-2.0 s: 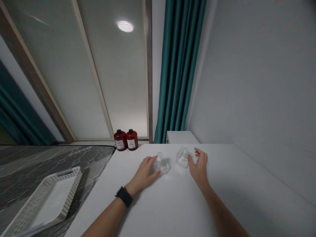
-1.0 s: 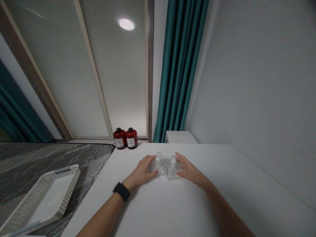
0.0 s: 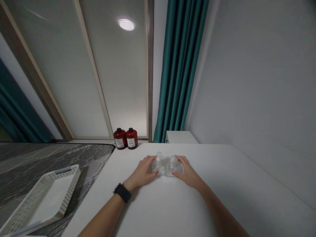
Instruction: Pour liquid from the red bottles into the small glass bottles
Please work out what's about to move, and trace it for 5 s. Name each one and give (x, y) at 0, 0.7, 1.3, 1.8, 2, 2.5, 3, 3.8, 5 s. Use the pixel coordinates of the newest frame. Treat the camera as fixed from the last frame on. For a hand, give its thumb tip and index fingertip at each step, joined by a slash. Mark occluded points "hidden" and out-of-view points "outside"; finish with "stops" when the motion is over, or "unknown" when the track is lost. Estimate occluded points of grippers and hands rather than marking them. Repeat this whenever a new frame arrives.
small clear glass bottle: (159, 165) (157, 165) (148, 162) (120, 159) (117, 158) (116, 155) (116, 154) stops
small clear glass bottle: (173, 167) (170, 166) (162, 163) (135, 158) (131, 156) (127, 154) stops
left hand: (157, 171)/(158, 159) (157, 171)/(154, 154) (148, 168)/(146, 152) (123, 163)/(120, 152) (118, 160)/(115, 151) (114, 160)/(114, 150) (113, 159)/(113, 151) (113, 159)/(113, 152) (112, 156)/(107, 146)
right hand: (174, 171)/(173, 157) (171, 170)/(173, 155) (162, 168)/(164, 155) (136, 162)/(137, 151) (131, 159)/(133, 150) (128, 156)/(130, 148) (127, 156)/(128, 147) (127, 155)/(128, 146) (129, 157)/(131, 145)

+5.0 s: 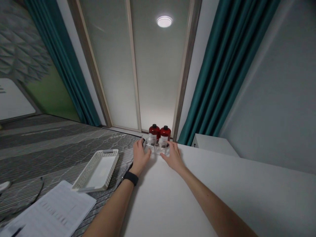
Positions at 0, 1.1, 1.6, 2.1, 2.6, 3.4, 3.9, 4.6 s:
left hand: (148, 149)/(144, 139) (191, 178)/(196, 176) (195, 181)/(198, 184) (193, 179)/(196, 181) (196, 184)/(199, 186) (200, 189)/(204, 191) stops
right hand: (162, 153)/(165, 142) (201, 183)/(195, 174) (208, 185)/(203, 178) (207, 180)/(204, 171) (198, 183)/(191, 172) (201, 185)/(192, 177) stops

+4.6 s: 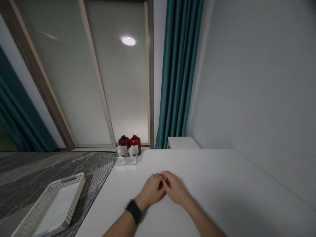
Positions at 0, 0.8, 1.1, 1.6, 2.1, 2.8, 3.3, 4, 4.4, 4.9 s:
small clear glass bottle: (132, 158) (132, 158) (132, 158) (130, 160) (131, 162) (131, 163) (136, 164) (143, 169) (148, 172) (150, 176)
red bottle with black cap: (135, 145) (135, 145) (135, 145) (135, 145) (135, 145) (135, 146) (141, 147) (160, 160) (165, 165) (166, 164)
white pump dispenser top: (131, 151) (131, 151) hidden hidden hidden hidden hidden (142, 165) (146, 168) (149, 171)
left hand: (165, 185)/(169, 184) (150, 175)/(153, 176) (126, 160)/(129, 160) (126, 164)/(126, 155) (128, 161)/(127, 161) (133, 164)/(133, 158) (138, 166)/(136, 161) (144, 171)/(143, 165) (148, 174)/(146, 168) (153, 181)/(151, 172)
right hand: (164, 181)/(158, 176) (160, 185)/(153, 179) (146, 188)/(139, 186) (138, 158)/(135, 152) (143, 156)/(136, 156) (133, 143)/(136, 139) (139, 144)/(142, 140) (159, 157)/(160, 150) (165, 164)/(165, 156) (167, 165)/(170, 156)

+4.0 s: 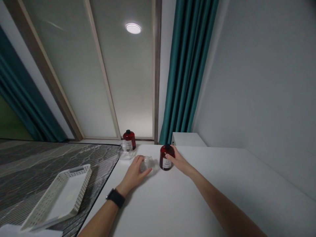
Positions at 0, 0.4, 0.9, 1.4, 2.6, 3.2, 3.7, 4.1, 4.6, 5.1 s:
small clear glass bottle: (149, 166) (154, 169) (156, 174) (161, 176) (166, 182) (164, 177) (167, 178) stops
red bottle with black cap: (166, 158) (172, 164) (173, 163) (176, 158) (171, 153) stops
white pump dispenser top: (147, 161) (151, 164) (155, 169) (160, 171) (164, 173) (161, 168) (163, 170) (164, 170) (164, 169) (168, 170)
left hand: (149, 168)/(148, 161) (153, 171)/(152, 165) (158, 179)/(157, 169) (164, 184)/(163, 173) (165, 178)/(167, 175) (162, 170)/(164, 169) (163, 174)/(168, 168) (165, 173)/(168, 172) (166, 171)/(168, 171) (166, 184)/(165, 168)
right hand: (165, 155)/(166, 147) (172, 162)/(172, 153) (173, 163)/(176, 153) (175, 162)/(179, 151) (178, 162)/(178, 152) (168, 177)/(166, 161) (165, 187)/(164, 166) (166, 185)/(165, 169) (166, 185)/(166, 171) (171, 187)/(168, 168)

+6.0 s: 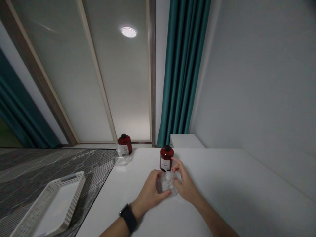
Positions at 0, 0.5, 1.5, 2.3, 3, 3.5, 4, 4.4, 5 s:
white pump dispenser top: (168, 176) (168, 175) (168, 175) (170, 172) (179, 165) (179, 165) (191, 164) (195, 164) (196, 162)
right hand: (174, 180)/(171, 159) (169, 180)/(169, 160) (168, 180)/(169, 160) (169, 177)/(168, 162) (178, 165)/(178, 157) (178, 164)/(177, 158) (191, 158)/(191, 157) (194, 161)/(196, 161) (198, 165)/(196, 161)

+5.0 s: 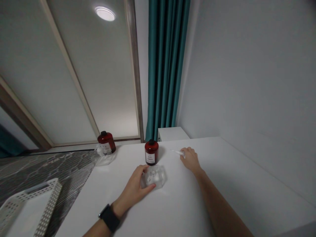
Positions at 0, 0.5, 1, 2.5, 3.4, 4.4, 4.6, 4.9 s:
small clear glass bottle: (155, 177) (155, 178) (147, 174) (155, 180) stops
red bottle with black cap: (152, 152) (152, 152) (152, 152) (152, 153) (157, 157) (160, 157) stops
left hand: (151, 183)/(151, 169) (151, 185)/(150, 168) (145, 179)/(144, 164) (153, 142)/(154, 142) (160, 146)/(156, 148) (158, 150)/(162, 143) (157, 148)/(161, 141) (158, 148)/(162, 145)
right hand: (183, 156)/(180, 152) (177, 152)/(175, 147) (162, 159)/(159, 154) (161, 159)/(161, 151) (156, 161)/(163, 144) (159, 160)/(166, 142) stops

